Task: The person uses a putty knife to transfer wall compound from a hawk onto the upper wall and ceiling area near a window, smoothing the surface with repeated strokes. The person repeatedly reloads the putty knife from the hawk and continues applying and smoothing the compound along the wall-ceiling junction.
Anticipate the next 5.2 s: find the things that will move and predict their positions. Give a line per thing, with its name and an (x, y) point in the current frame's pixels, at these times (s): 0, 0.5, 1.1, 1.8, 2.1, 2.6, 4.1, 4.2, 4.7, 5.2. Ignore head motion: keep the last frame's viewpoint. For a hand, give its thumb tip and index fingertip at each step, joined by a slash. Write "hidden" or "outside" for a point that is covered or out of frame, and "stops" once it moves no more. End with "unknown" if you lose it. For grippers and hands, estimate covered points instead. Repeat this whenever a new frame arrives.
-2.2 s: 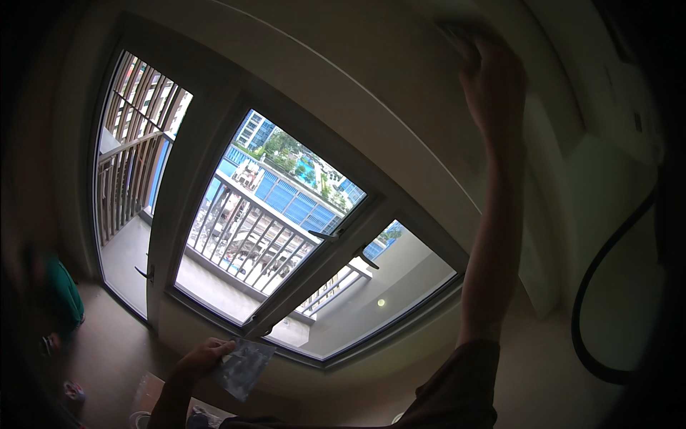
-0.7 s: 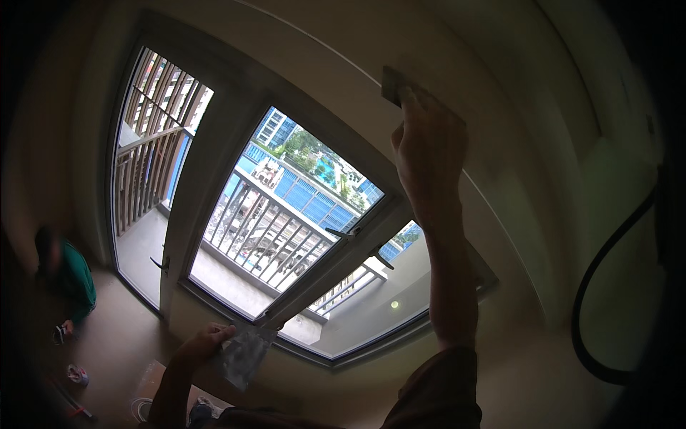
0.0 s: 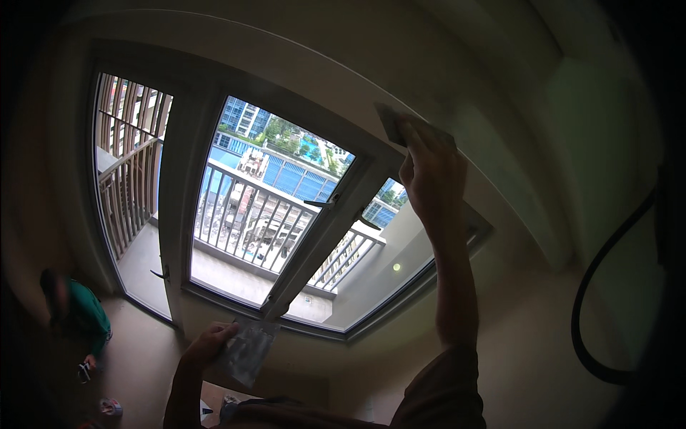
flat metal putty scraper: (249, 351) (258, 351) (356, 342) (405, 377) (411, 385) (402, 388) (342, 381) (343, 379) (356, 365) (360, 367)
flat metal putty scraper: (402, 127) (423, 213) (388, 364) (453, 357) (439, 361) (428, 372) (493, 355) (529, 324) (573, 254) (581, 225)
left hand: (235, 326)/(243, 338) (249, 314)/(257, 324) (362, 308)/(354, 317) (424, 343)/(409, 352) (429, 344)/(415, 362) (418, 358)/(403, 371) (360, 366)/(345, 371) (361, 364)/(349, 373) (365, 347)/(360, 359) (365, 349)/(360, 361)
right hand: (415, 145)/(409, 121) (453, 204)/(438, 200) (381, 373)/(385, 371) (467, 355)/(467, 353) (454, 359)/(454, 355) (446, 360)/(442, 359) (507, 343)/(498, 338) (543, 321)/(538, 309) (580, 253)/(582, 253) (579, 232)/(582, 224)

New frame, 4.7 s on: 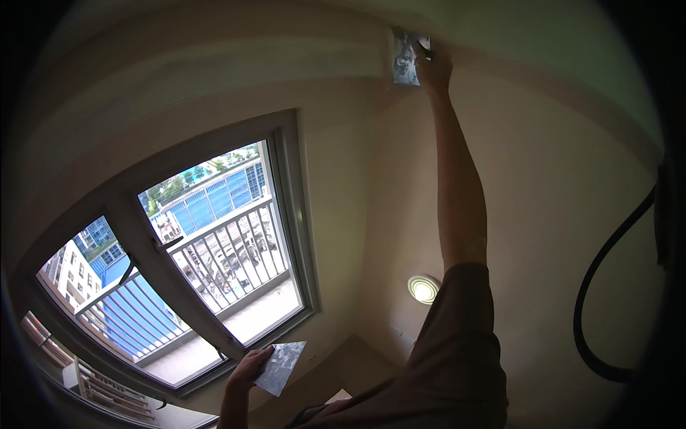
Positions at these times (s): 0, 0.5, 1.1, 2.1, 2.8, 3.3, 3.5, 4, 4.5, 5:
flat metal putty scraper: (279, 367) (292, 360) (295, 356) (295, 347) (292, 355) (290, 357) (293, 359) (289, 363) (282, 365) (277, 368)
flat metal putty scraper: (409, 56) (380, 17) (371, 53) (388, 24) (363, 17) (346, 39) (358, 34) (352, 42) (327, 31) (326, 10)
left hand: (270, 346)/(278, 358) (281, 342)/(288, 354) (282, 336)/(291, 348) (281, 328)/(291, 338) (277, 335)/(286, 347) (275, 339)/(284, 351) (277, 340)/(286, 352) (273, 345)/(283, 356) (265, 347)/(276, 359) (261, 350)/(271, 362)
right hand: (416, 46)/(421, 44) (388, 26)/(380, 14) (385, 64)/(375, 46) (393, 35)/(386, 21) (370, 23)/(355, 11) (351, 49)/(338, 28) (373, 45)/(356, 27) (358, 49)/(350, 39) (332, 39)/(316, 19) (339, 22)/(326, 9)

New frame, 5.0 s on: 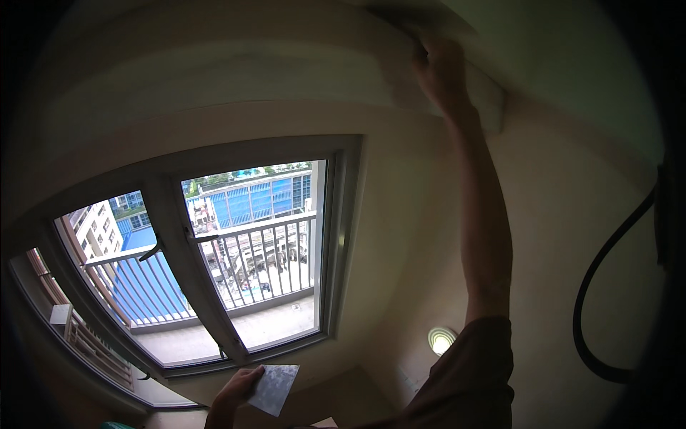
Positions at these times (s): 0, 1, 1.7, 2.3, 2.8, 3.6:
flat metal putty scraper: (272, 388) (268, 393) (267, 397) (277, 390) (291, 385) (302, 378)
flat metal putty scraper: (405, 30) (376, 70) (436, 92) (492, 80) (473, 66) (474, 65)
left hand: (261, 367)/(268, 381) (255, 369)/(265, 384) (253, 375)/(262, 388) (265, 370)/(273, 381) (277, 366)/(285, 379) (289, 357)/(296, 370)
right hand: (418, 47)/(405, 29) (398, 78)/(378, 49) (438, 101)/(425, 76) (487, 80)/(485, 71) (478, 78)/(475, 64) (480, 76)/(473, 60)

